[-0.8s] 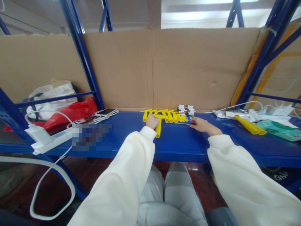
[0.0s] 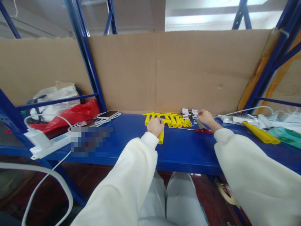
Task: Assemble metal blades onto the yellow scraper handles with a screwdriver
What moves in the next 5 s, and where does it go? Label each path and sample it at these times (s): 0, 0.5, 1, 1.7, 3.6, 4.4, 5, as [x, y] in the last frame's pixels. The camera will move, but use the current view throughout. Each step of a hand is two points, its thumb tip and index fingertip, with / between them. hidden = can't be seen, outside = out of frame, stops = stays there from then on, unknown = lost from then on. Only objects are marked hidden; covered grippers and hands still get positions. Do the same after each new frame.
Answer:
yellow scraper with fitted blade: [161, 134] [162, 137] [162, 138] [162, 135] [164, 118] [153, 117] [157, 117]
black and white card sleeve: [195, 111] [195, 111] [193, 112] [192, 99] [186, 107] [177, 114] [171, 119]
left hand: [160, 120]/[160, 123] [162, 121]/[163, 124] [163, 121]/[163, 124] [161, 122]/[163, 125] [165, 113]/[163, 114] [152, 111]/[151, 115] [157, 111]/[158, 115]
right hand: [198, 116]/[196, 114] [191, 110]/[198, 108] [192, 111]/[196, 111] [197, 103]/[200, 103] [190, 112]/[195, 111] [182, 116]/[187, 117] [177, 121]/[181, 121]

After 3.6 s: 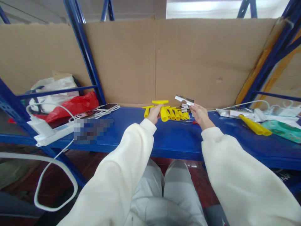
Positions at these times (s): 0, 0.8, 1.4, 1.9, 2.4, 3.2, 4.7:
yellow scraper with fitted blade: [163, 110] [152, 109] [156, 109] [170, 118] [172, 122] [177, 125] [179, 124]
black and white card sleeve: [184, 100] [175, 106] [169, 111] [167, 111] [167, 111] [170, 110] [168, 113]
left hand: [163, 105]/[161, 106] [151, 103]/[150, 107] [156, 104]/[156, 107] [163, 107]/[161, 106] unknown
right hand: [188, 105]/[193, 104] [180, 109]/[185, 109] [175, 113]/[179, 113] [173, 114]/[178, 113] [174, 114]/[178, 113] [176, 111]/[181, 111] [172, 115]/[178, 113]

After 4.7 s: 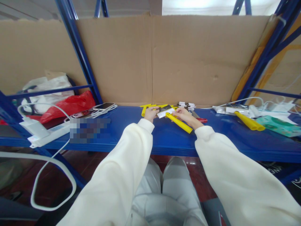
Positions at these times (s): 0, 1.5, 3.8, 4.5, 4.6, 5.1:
yellow scraper with fitted blade: [177, 122] [235, 114] hidden [249, 118] stops
black and white card sleeve: [165, 111] [227, 98] hidden [236, 109] stops
left hand: [160, 110]/[159, 107] [161, 108]/[162, 109] [168, 114]/[169, 115] [161, 113]/[164, 114] [160, 113]/[163, 113] [147, 112]/[144, 110]
right hand: [170, 113]/[175, 111] [225, 105]/[222, 104] unknown

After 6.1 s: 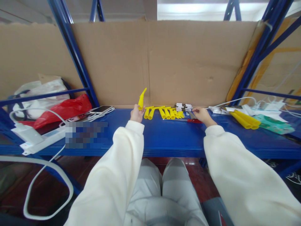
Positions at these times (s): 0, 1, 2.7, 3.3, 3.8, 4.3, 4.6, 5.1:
yellow scraper handle: [141, 102] [140, 101] [157, 117] [157, 118] [158, 118] [158, 118] [159, 118] [159, 116]
metal scraper blade: [192, 115] [192, 115] [192, 115] [192, 115] [193, 115] [192, 115] [182, 109] [171, 114]
left hand: [139, 104]/[139, 104] [148, 109]/[142, 106] [159, 120]/[157, 116] [158, 120]/[158, 119] [159, 120]/[159, 119] [159, 120]/[159, 118] [161, 120]/[162, 118] [162, 117]/[162, 115]
right hand: [194, 112]/[190, 111] [193, 113]/[190, 112] [193, 120]/[193, 121] [198, 117]/[197, 118] [191, 117]/[197, 116] [190, 115]/[195, 115] [183, 111]/[185, 113] [167, 120]/[172, 119]

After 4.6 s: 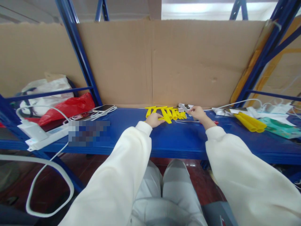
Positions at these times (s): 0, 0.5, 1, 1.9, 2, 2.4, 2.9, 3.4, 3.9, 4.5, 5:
metal scraper blade: [185, 109] [174, 114] [167, 114] [168, 114] [168, 114] [169, 115] [170, 116] stops
right hand: [186, 112]/[188, 113] [170, 120]/[174, 120] [169, 118]/[173, 120] [168, 120]/[173, 121] [169, 119]/[173, 121] [168, 119]/[172, 121] [166, 119]/[172, 120] [166, 121]/[170, 122] [168, 119]/[173, 120] [189, 113]/[187, 113] [181, 118]/[178, 115]

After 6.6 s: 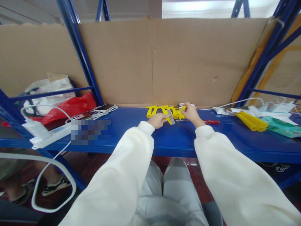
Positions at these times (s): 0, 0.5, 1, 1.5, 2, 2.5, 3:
small yellow clamp plate: [183, 110] [181, 111] [180, 108] [172, 112] [169, 116] stops
right hand: [182, 110]/[181, 105] [180, 112]/[179, 113] [179, 110]/[181, 113] [170, 111]/[176, 115] [167, 115]/[174, 118] stops

